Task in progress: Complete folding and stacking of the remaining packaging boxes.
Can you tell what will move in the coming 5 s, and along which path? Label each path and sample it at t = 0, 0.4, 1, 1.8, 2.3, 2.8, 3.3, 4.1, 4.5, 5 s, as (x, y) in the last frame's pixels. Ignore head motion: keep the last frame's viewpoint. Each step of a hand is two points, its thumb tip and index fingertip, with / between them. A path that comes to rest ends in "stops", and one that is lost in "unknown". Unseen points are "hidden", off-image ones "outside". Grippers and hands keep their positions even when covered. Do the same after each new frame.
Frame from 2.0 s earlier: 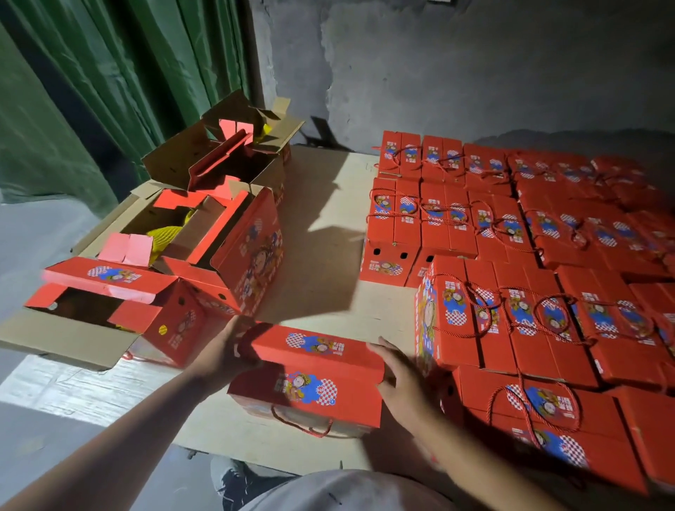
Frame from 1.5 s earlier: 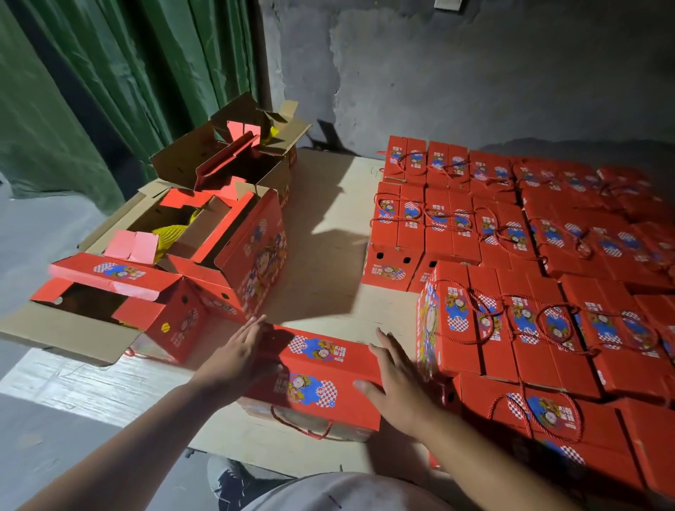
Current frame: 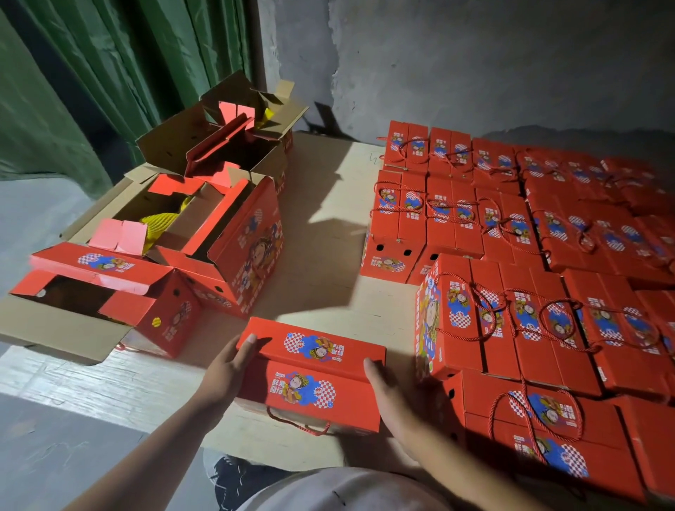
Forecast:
red cardboard fruit gift box: (311, 377) (312, 374) (309, 373) (297, 372) (312, 362) (314, 351) (351, 298) (403, 288) (408, 288) (399, 288)
left hand: (254, 335)/(262, 338) (256, 337)/(263, 339) (246, 347)/(257, 348) (276, 407)/(274, 418) (286, 360)/(306, 360) (308, 352)/(317, 322) (310, 320)/(299, 320) (383, 295)/(378, 265) (382, 287)/(383, 259) (280, 231)/(282, 222)
right hand: (369, 364)/(365, 369) (367, 368)/(368, 367) (358, 334)/(363, 345) (305, 372)/(299, 335) (273, 423)/(292, 352) (315, 309)/(314, 271) (354, 261)/(350, 240) (410, 235)/(411, 223) (411, 237)/(409, 227) (407, 262)/(405, 258)

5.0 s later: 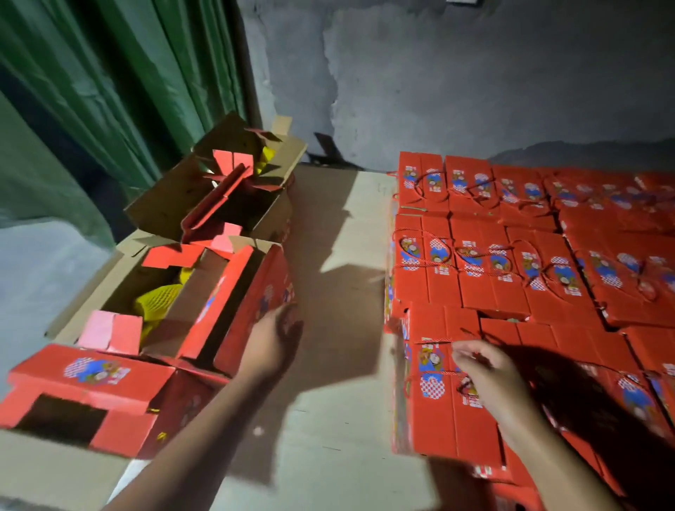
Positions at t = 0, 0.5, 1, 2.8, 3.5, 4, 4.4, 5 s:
red cardboard fruit gift box: (230, 306) (242, 312) (268, 347) (275, 453) (280, 453) stops
left hand: (299, 321)/(299, 307) (242, 328)/(231, 336) (255, 397)/(252, 394) (211, 466)/(217, 384) (199, 475)/(202, 412) (189, 457)/(222, 423) (191, 450)/(224, 428) (186, 497)/(208, 444)
right hand: (454, 353)/(452, 348) (442, 437)/(442, 424) (430, 483)/(428, 469) (349, 474)/(340, 441) (330, 482)/(320, 434) (325, 483)/(320, 429) (329, 483)/(323, 429) (331, 483)/(331, 430)

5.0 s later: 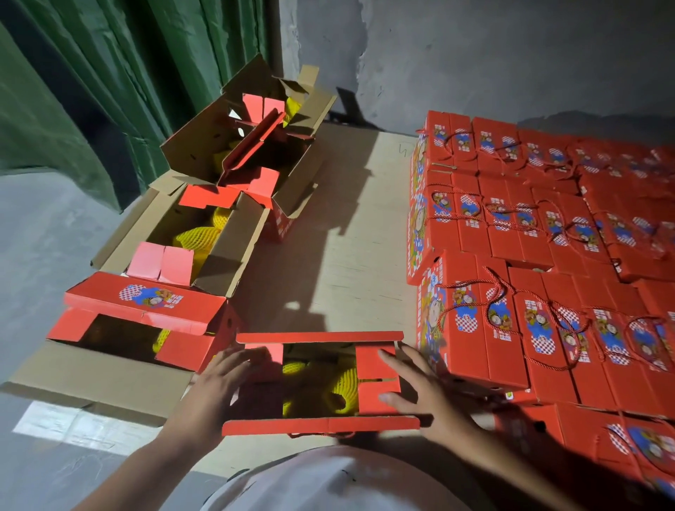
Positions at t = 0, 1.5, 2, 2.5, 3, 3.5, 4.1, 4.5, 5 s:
left hand: (249, 404)/(267, 360) (276, 448)/(272, 386) (277, 434)/(268, 384) (252, 397)/(268, 384) (256, 385)/(264, 339) (293, 378)/(289, 332) (284, 359)/(269, 320) (279, 369)/(264, 343) (270, 369)/(258, 347)
right hand: (380, 396)/(378, 353) (365, 432)/(374, 374) unknown

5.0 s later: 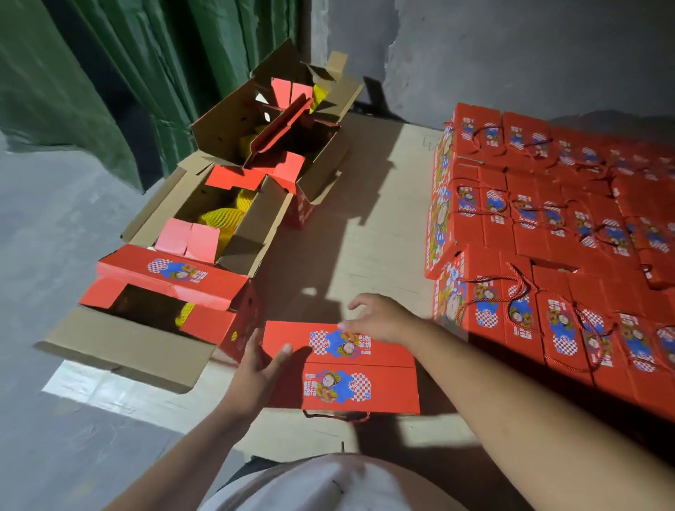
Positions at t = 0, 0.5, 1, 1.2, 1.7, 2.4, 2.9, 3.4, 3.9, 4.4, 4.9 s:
red cardboard fruit gift box: (340, 369) (337, 366) (337, 368) (339, 374) (339, 371) (348, 367) (397, 384) (502, 427) (534, 453) (488, 431) (461, 417)
left hand: (291, 347)/(280, 326) (318, 417)/(321, 418) (297, 417)/(303, 411) (294, 375)/(308, 372) (306, 369)/(328, 355) (330, 366)/(350, 348) (403, 411)/(431, 369) (523, 454)/(550, 417) (567, 464)/(581, 429) (429, 410)/(452, 390) (338, 381)/(346, 363)
right hand: (339, 326)/(349, 312) (347, 335)/(354, 310) (351, 318)/(364, 321) (334, 327)/(334, 304) (342, 322)/(350, 325) (320, 348)/(323, 325) (398, 333)/(391, 327) (506, 378)/(494, 374) (552, 398)/(526, 386) (522, 399)/(508, 373) (486, 390)/(489, 369)

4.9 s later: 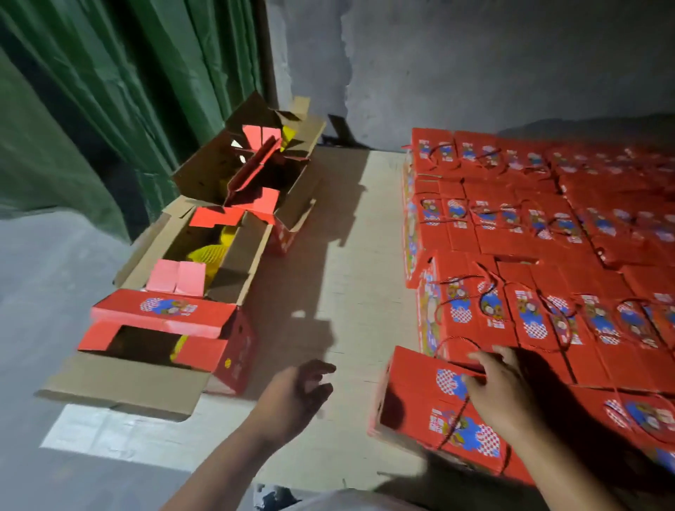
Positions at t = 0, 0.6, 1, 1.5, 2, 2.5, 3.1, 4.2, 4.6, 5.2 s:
red cardboard fruit gift box: (160, 345) (199, 354) (210, 356) (207, 354) (246, 369) (293, 383) (298, 380) (303, 379) (300, 377) (305, 375)
left hand: (329, 388)/(334, 371) (200, 357)/(192, 339) (199, 360)/(195, 339) (199, 354)/(212, 330) (217, 375)/(233, 329) (220, 374)/(235, 319) (205, 373)/(216, 322) (206, 357)/(216, 321) (206, 358)/(216, 322) (191, 349)/(204, 328)
right hand: (469, 381)/(470, 362) (306, 363)/(306, 352) (214, 371)/(228, 354) (209, 365)/(215, 353) (243, 375)/(261, 354) (301, 382)/(310, 363) (306, 391)/(314, 364) (302, 392)/(312, 362) (303, 394)/(317, 367) (295, 375)/(328, 369)

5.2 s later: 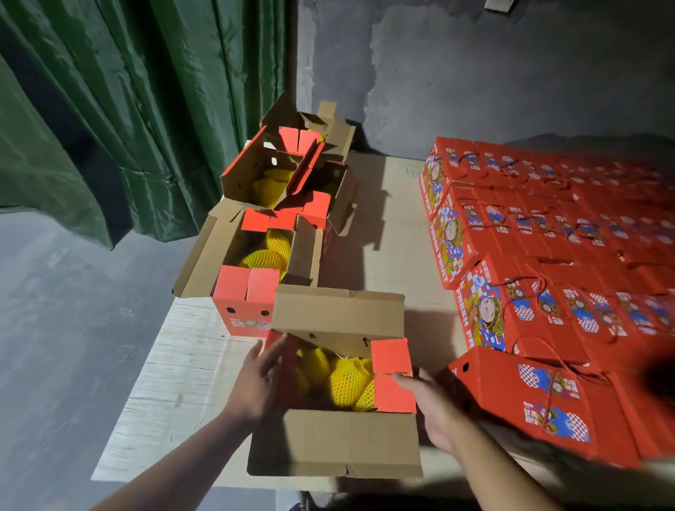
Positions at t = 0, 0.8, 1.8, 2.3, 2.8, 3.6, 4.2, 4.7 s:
left hand: (277, 358)/(288, 336) (252, 389)/(278, 353) (284, 413)/(294, 360) (293, 406)/(294, 360) (281, 371)/(267, 339) (300, 380)/(298, 344) (310, 367)/(312, 329) (324, 364)/(312, 321)
right hand: (389, 378)/(406, 370) (425, 429)/(409, 384) (387, 418)/(387, 367) (383, 412)/(384, 367) (388, 382)/(417, 337) (376, 381)/(394, 361) (371, 376)/(380, 335) (368, 372)/(377, 335)

